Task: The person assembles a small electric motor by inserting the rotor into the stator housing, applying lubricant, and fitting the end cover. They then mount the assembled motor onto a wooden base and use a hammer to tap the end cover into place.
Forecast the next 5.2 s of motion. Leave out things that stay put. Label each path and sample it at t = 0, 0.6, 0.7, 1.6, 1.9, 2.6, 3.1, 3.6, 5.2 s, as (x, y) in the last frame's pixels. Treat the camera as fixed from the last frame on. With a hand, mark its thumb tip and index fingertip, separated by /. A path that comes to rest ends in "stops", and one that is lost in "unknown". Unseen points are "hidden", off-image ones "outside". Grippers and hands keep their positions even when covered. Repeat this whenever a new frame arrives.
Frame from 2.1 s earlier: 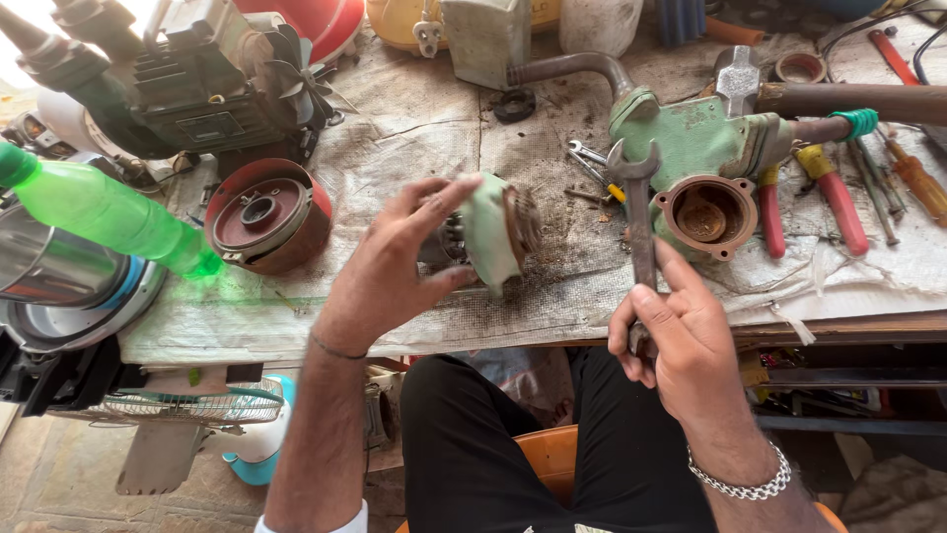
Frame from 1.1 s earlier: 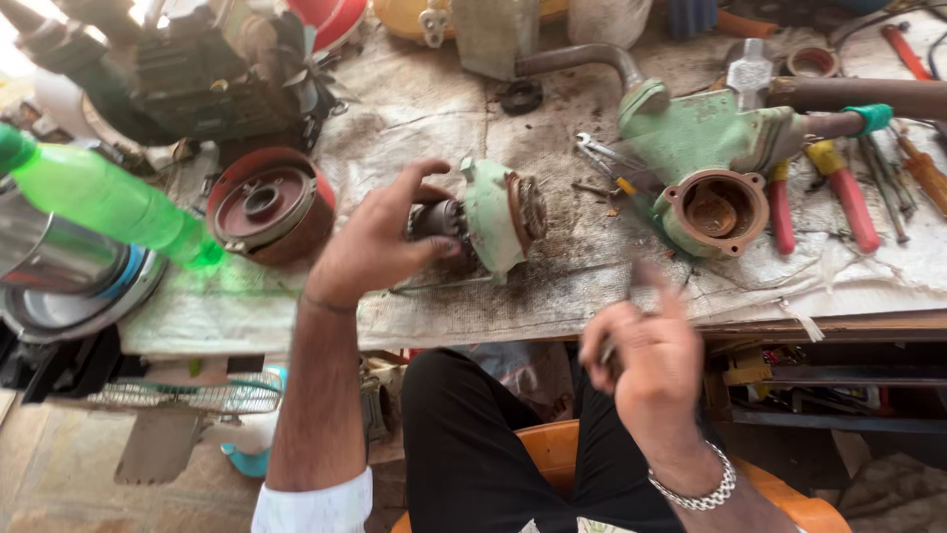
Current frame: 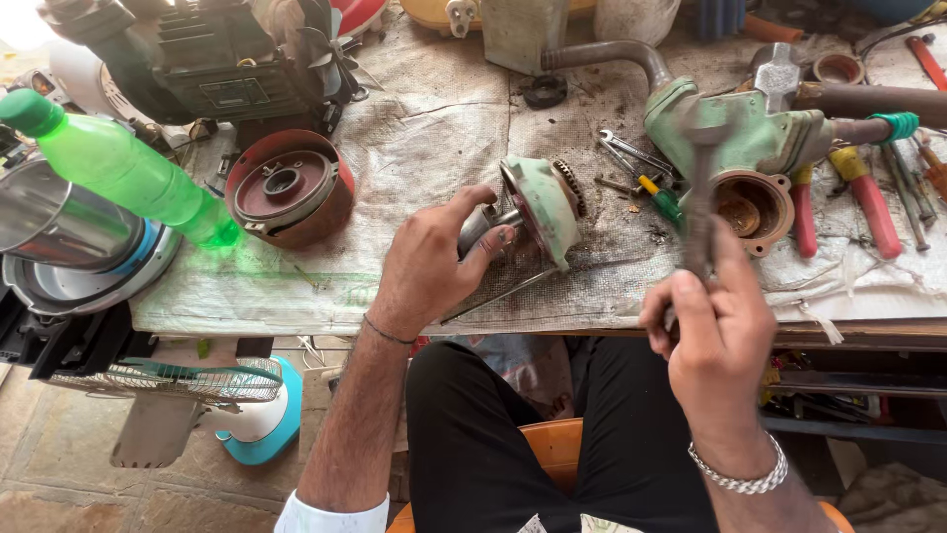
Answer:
large steel open-ended wrench: (697, 230) (615, 242) (648, 252) (651, 265) (605, 243) (693, 285) (631, 276) (608, 260) (638, 217)
left hand: (509, 234)/(491, 197) (504, 262)/(486, 191) (511, 260)/(488, 184) (485, 267)/(470, 188) (476, 270)/(470, 205) (475, 267)/(459, 202) (499, 274)/(460, 187) (488, 267)/(487, 188) (503, 255)/(496, 217)
right hand: (681, 275)/(692, 213) (627, 296)/(633, 244) (635, 302)/(664, 244) (636, 318)/(679, 270) (622, 308)/(628, 242) (672, 297)/(692, 236) (633, 304)/(635, 262) (610, 307)/(621, 258) unknown

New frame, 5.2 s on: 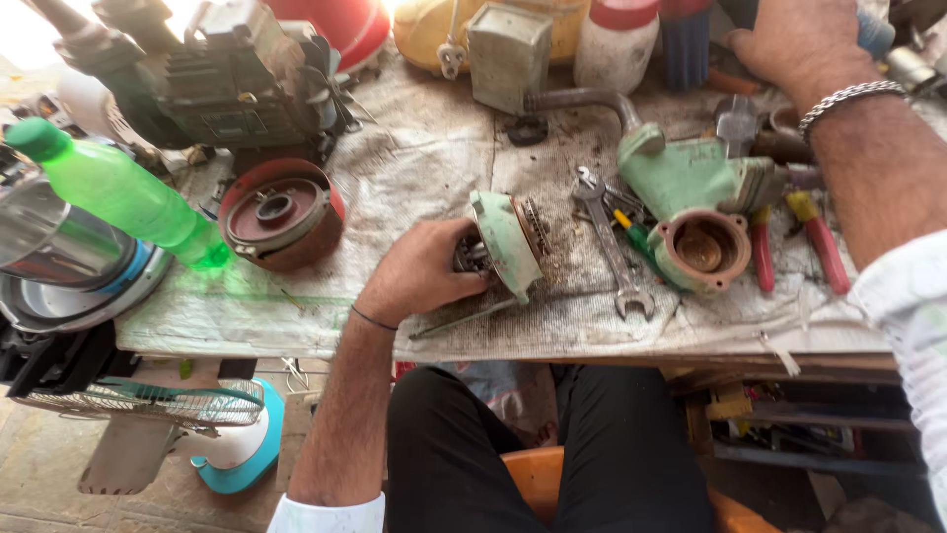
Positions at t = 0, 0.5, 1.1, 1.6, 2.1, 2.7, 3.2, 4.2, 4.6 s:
motor rotor with green end cover: (494, 249) (482, 255) (480, 258) (482, 259) (490, 257) (497, 255) (509, 249) (531, 236) (527, 236)
blue oil bottle: hidden hidden (647, 56) (673, 63) (698, 42) (733, 30) (665, 90) (671, 100) (664, 105)
left hand: (486, 282)/(481, 245) (482, 282)/(469, 244) (487, 282)/(459, 252) (490, 282)/(464, 251) (495, 281)/(471, 246) (493, 279)/(472, 254) (498, 275)/(476, 242) (514, 265)/(491, 234) (512, 267)/(491, 230)

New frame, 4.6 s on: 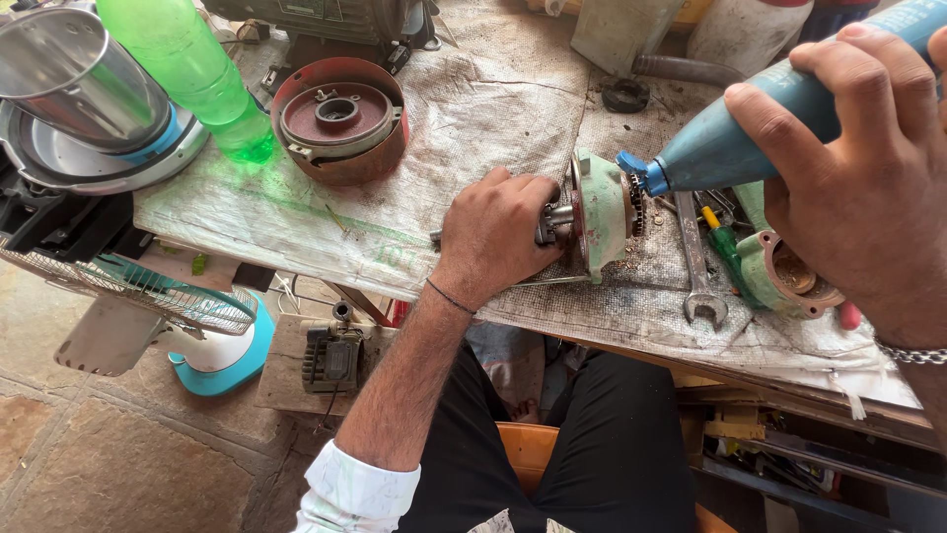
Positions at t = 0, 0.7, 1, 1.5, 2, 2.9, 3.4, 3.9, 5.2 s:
motor rotor with green end cover: (582, 215) (581, 215) (579, 216) (578, 215) (572, 216) (558, 218) (554, 223) (543, 225) (538, 221)
blue oil bottle: (792, 107) (797, 103) (800, 113) (804, 115) (871, 52) (878, 54) outside stops
left hand: (555, 244)/(545, 200) (562, 243)/(542, 203) (556, 244)/(540, 203) (557, 242)/(538, 203) (552, 246)/(535, 201) (526, 257)/(517, 194) (515, 259)/(509, 205) (511, 258)/(513, 197) (496, 265)/(486, 189)
right hand: (792, 149)/(750, 111) (806, 148)/(764, 108) (805, 162)/(762, 115) (803, 166)/(775, 117) (819, 110)/(889, 51) (828, 63)/(886, 40) (701, 220)/(811, 145) (589, 273)/(641, 202) (544, 292)/(547, 256)

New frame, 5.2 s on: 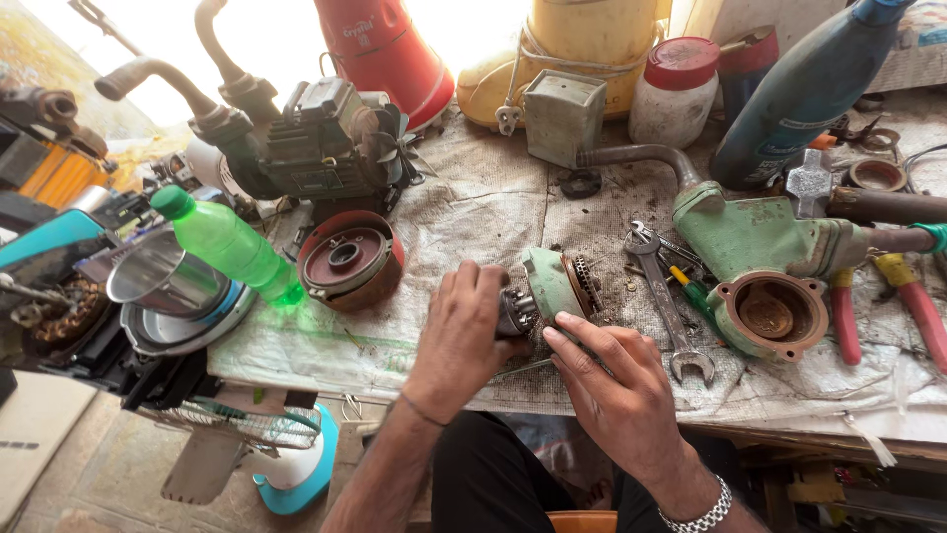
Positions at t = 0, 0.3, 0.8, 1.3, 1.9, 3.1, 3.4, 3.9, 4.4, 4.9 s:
motor rotor with green end cover: (539, 299) (538, 301) (539, 300) (536, 297) (536, 297) (537, 303) (577, 307) (551, 323) (572, 310) (571, 311)
left hand: (512, 346)/(489, 278) (504, 340)/(500, 285) (520, 343)/(500, 276) (513, 330)/(512, 274) (507, 345)/(499, 283) (509, 344)/(498, 285) (516, 341)/(529, 286) (523, 389)/(513, 321) (525, 346)/(537, 271) (524, 358)/(523, 292)
right hand: (557, 365)/(548, 331) (560, 365)/(550, 334) (559, 367)/(550, 334) (559, 365)/(551, 334) (559, 363)/(551, 334) (558, 363)/(561, 330) (575, 354)/(597, 327) (576, 363)/(576, 341) (584, 348)/(609, 307) (585, 350)/(608, 308)

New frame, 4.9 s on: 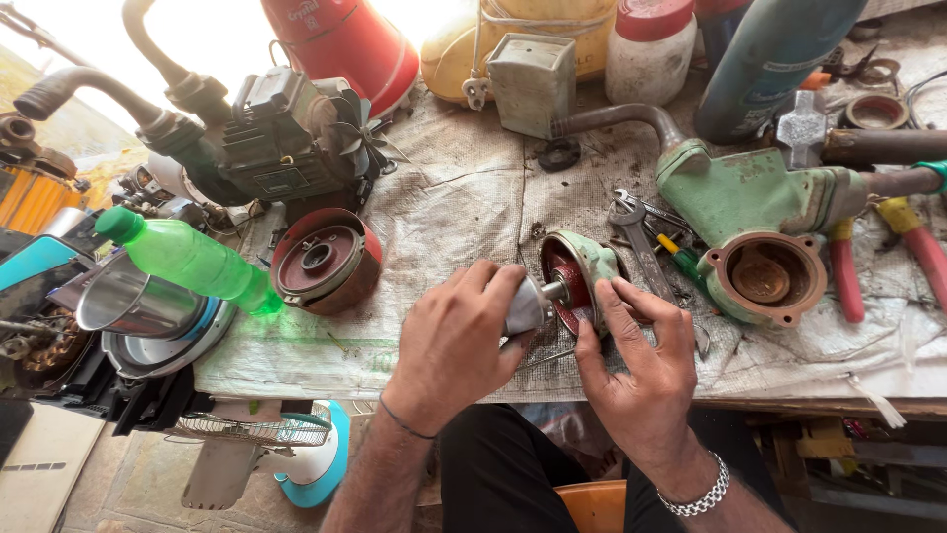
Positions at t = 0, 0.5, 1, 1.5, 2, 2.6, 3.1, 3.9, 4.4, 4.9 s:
motor rotor with green end cover: (562, 289) (559, 288) (564, 284) (557, 269) (554, 261) (565, 264) (563, 266) (562, 265) (563, 264) (570, 260)
left hand: (518, 341)/(512, 273) (542, 351)/(494, 291) (521, 331)/(520, 272) (527, 315)/(510, 269) (536, 313)/(506, 256) (555, 325)/(523, 240) (552, 314)/(514, 229) (532, 298)/(519, 249) (531, 295)/(526, 230) (552, 311)/(526, 215)
right hand: (580, 328)/(599, 282) (587, 323)/(603, 277) (545, 360)/(591, 256) (564, 332)/(544, 239) (573, 309)/(552, 240) (577, 318)/(563, 241) (578, 318)/(561, 245) (577, 322)/(556, 251) stops

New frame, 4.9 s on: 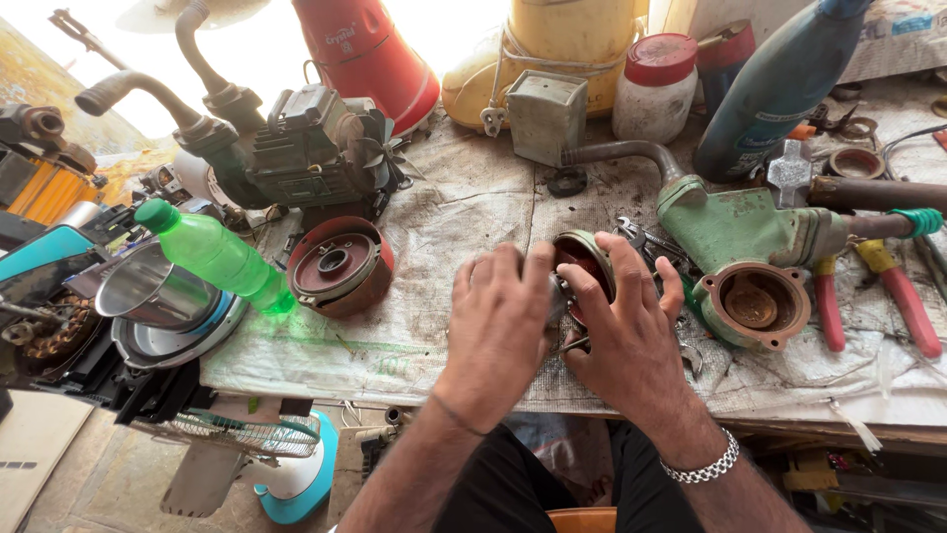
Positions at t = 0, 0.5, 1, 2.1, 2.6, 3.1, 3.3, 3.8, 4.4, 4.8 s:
motor rotor with green end cover: (571, 281) (568, 284) (568, 284) (546, 287) (541, 282) (538, 279) (547, 284) (560, 285) stops
blue oil bottle: (777, 92) (777, 92) (777, 92) (777, 92) (777, 92) (751, 99) (761, 140) (747, 171) (747, 176) (758, 173)
left hand: (551, 329)/(532, 236) (565, 321)/(527, 231) (554, 329)/(511, 253) (519, 332)/(501, 277) (502, 318)/(494, 261) (491, 303)/(495, 246) (486, 304)/(499, 250) (495, 307)/(506, 251) (499, 309)/(511, 253) (502, 306)/(515, 258)
right hand: (571, 347)/(563, 270) (568, 345)/(564, 268) (574, 343)/(565, 265) (617, 321)/(633, 253) (747, 148)/(843, 49) (718, 147)/(748, 49) (717, 191)/(696, 122) (736, 208)/(675, 173) (735, 207)/(675, 183) (750, 214)/(691, 185)

